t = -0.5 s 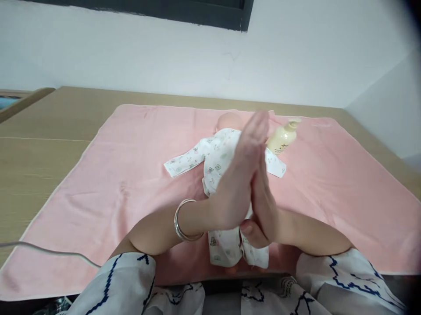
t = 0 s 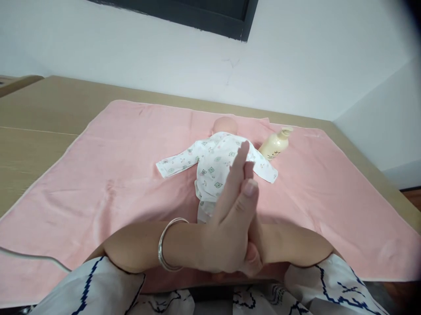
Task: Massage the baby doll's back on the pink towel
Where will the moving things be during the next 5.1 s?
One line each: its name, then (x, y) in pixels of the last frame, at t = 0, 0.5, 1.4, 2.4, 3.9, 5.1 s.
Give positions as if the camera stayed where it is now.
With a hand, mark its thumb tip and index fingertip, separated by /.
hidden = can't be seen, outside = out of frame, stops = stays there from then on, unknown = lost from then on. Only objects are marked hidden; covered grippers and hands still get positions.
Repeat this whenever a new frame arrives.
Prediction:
baby doll in white patterned pajamas: (217, 179) (226, 180) stops
left hand: (252, 183)/(251, 147) (220, 132)/(222, 125) (215, 142)/(218, 137) (221, 150)/(221, 137) (222, 151)/(226, 144) (220, 151)/(219, 144)

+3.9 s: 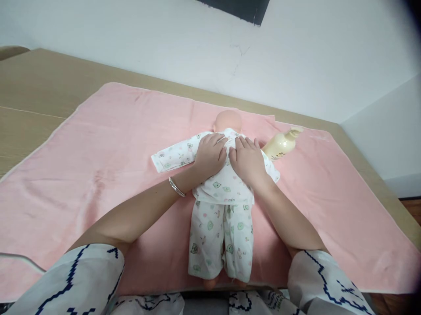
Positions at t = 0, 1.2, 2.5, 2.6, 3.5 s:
left hand: (223, 148)/(228, 141) (221, 148)/(221, 141) (220, 144)/(220, 135) (223, 147)/(222, 137) (282, 109)/(285, 118)
right hand: (231, 149)/(233, 140) (230, 146)/(233, 139) (226, 158)/(224, 142) (231, 168)/(227, 148) (296, 136)/(285, 130)

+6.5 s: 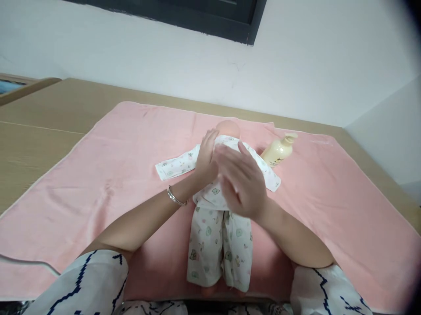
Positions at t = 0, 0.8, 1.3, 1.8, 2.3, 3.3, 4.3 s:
left hand: (220, 144)/(219, 130) (212, 152)/(217, 143) (213, 153)/(217, 142) (216, 150)/(220, 143) (221, 151)/(222, 144) (224, 159)/(225, 154) (223, 156)/(225, 150)
right hand: (221, 180)/(204, 161) (220, 162)/(214, 150) (221, 161)/(218, 148) (226, 160)/(226, 148) (227, 163)/(229, 151) (230, 157)/(228, 150) (228, 155)/(229, 145)

